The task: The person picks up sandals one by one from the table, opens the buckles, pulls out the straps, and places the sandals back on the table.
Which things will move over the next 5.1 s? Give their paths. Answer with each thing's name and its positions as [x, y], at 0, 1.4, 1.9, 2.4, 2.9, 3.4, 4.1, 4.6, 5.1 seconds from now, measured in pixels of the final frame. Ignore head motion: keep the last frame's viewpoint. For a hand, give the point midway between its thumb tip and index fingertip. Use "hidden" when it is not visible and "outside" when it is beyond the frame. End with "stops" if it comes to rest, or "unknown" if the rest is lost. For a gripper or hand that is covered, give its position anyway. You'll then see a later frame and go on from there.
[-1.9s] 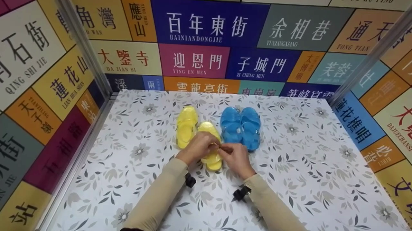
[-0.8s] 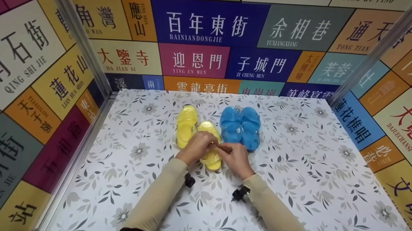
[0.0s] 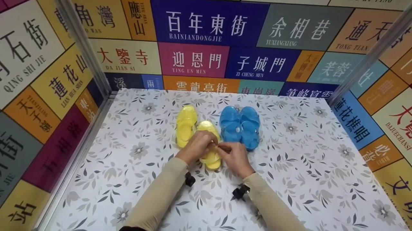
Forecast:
yellow sandal: [210, 145] [211, 145] [211, 146] [210, 145] [210, 145] [209, 145] [209, 143] [210, 137] [209, 132]
left hand: [219, 140] [217, 140] [221, 144] [217, 142] [212, 144] [211, 157] [211, 153] [211, 147] [209, 141]
right hand: [220, 143] [221, 144] [221, 143] [220, 145] [220, 151] [220, 157] [216, 159] [217, 152] [216, 146]

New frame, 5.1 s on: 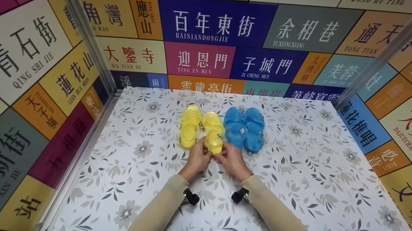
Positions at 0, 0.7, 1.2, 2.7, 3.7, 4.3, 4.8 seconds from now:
left hand: [214, 141] [211, 135] [211, 135] [229, 155] [235, 139] [235, 141] [235, 143]
right hand: [220, 146] [218, 141] [218, 140] [240, 151] [245, 144] stops

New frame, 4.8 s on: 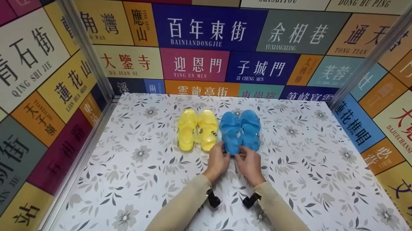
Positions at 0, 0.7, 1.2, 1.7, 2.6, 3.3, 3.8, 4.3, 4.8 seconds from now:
blue sandal: [230, 133] [230, 139] [229, 144] [228, 148] stops
left hand: [231, 145] [229, 153] [229, 159] [227, 165] [220, 160] [223, 153] stops
right hand: [241, 147] [240, 155] [239, 161] [238, 166] [244, 161] [227, 145] [220, 151] stops

